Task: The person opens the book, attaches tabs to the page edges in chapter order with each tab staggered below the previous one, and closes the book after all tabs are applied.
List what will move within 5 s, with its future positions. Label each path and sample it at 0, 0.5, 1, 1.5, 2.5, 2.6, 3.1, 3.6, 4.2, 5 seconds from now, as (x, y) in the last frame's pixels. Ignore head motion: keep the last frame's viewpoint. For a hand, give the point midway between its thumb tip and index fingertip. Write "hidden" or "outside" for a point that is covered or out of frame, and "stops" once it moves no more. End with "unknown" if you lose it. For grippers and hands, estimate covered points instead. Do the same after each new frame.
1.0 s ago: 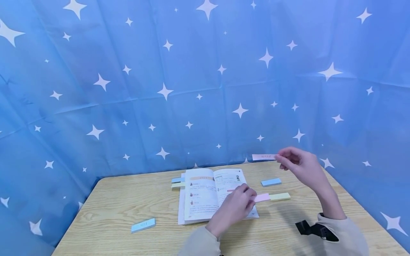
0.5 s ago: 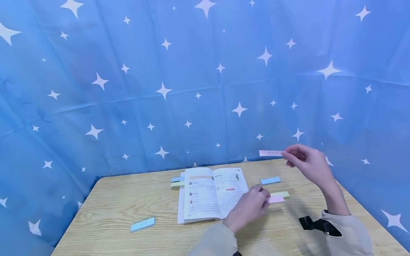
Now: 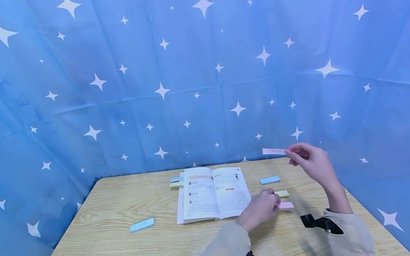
pink sticky note pad: (284, 206) (293, 212) (293, 212) (285, 210) stops
single pink sticky tab: (275, 151) (277, 151) (275, 151) (266, 154) (250, 171) (250, 174) (250, 181) (250, 184) stops
left hand: (284, 206) (288, 212) (287, 214) (266, 200) (244, 195) (244, 195) (246, 194) stops
right hand: (291, 153) (294, 153) (291, 154) (281, 155) (264, 170) (263, 172) (262, 180) (263, 182) (263, 183) (251, 181)

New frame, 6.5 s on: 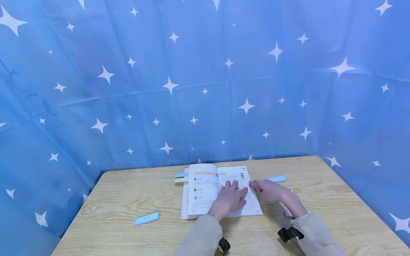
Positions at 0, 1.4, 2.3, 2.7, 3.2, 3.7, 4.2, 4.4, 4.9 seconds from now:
left hand: (252, 195) (220, 200) (209, 208) (210, 208) (210, 209) (210, 209) (209, 208) (209, 208) (209, 193)
right hand: (259, 187) (249, 204) (255, 206) (253, 207) (251, 197) (249, 190) (242, 187) (238, 186) (224, 194)

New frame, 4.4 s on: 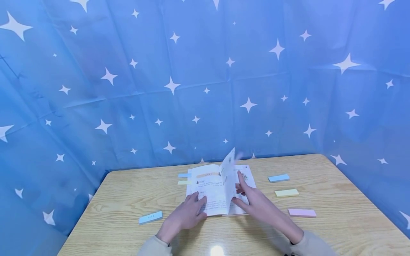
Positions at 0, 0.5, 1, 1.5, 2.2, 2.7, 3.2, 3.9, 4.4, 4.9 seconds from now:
left hand: (211, 207) (212, 192) (210, 183) (213, 193) (217, 202) stops
right hand: (240, 185) (226, 193) (225, 197) (225, 202) (224, 198) (222, 172) (221, 170) (223, 182) (225, 205) (234, 221)

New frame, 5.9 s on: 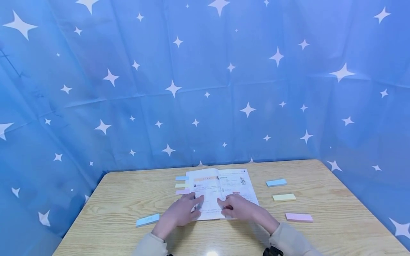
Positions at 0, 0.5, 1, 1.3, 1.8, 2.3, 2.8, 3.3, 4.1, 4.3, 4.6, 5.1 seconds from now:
blue sticky note pad: (148, 220) (148, 220) (148, 220) (147, 220) (149, 214) (162, 207) (182, 202) (197, 199) (207, 200) (207, 200) (207, 200) (208, 193)
single blue sticky tab: hidden hidden hidden hidden hidden hidden hidden hidden (208, 199) (208, 199) (208, 198) (216, 186)
left hand: (207, 205) (181, 206) (164, 217) (153, 223) (153, 218) (167, 208) (186, 203) (200, 201) (211, 202) (210, 202) (210, 201) (208, 199)
right hand: (223, 208) (223, 207) (223, 208) (224, 208) (223, 208) (223, 207) (226, 200) (221, 194) (220, 197) (220, 197) (219, 198) (231, 183)

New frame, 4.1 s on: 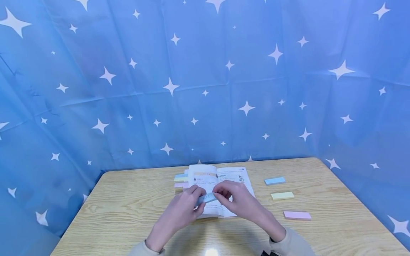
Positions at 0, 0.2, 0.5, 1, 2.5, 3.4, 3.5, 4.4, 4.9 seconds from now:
blue sticky note pad: (205, 199) (205, 199) (205, 199) (206, 192) (256, 207) (287, 227) (293, 231) (304, 235) (303, 236)
single blue sticky tab: (206, 198) (206, 198) (206, 197) (214, 185) (259, 158) (271, 154) stops
left hand: (210, 201) (208, 201) (208, 199) (207, 198) (256, 209) (286, 230) (288, 233) (296, 234) (293, 226)
right hand: (218, 196) (218, 196) (217, 197) (229, 182) (278, 159) (291, 155) stops

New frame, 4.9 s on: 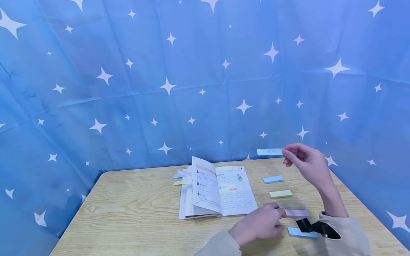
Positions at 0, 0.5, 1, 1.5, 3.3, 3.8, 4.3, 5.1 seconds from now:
single blue sticky tab: (270, 151) (261, 160) (258, 170) (258, 181) (257, 189) (258, 189) (258, 190) hidden
left hand: (291, 223) (271, 211) (255, 206) (250, 203) (253, 198) stops
right hand: (288, 153) (278, 160) (273, 169) (271, 180) (272, 187) (272, 188) (269, 184) (260, 196)

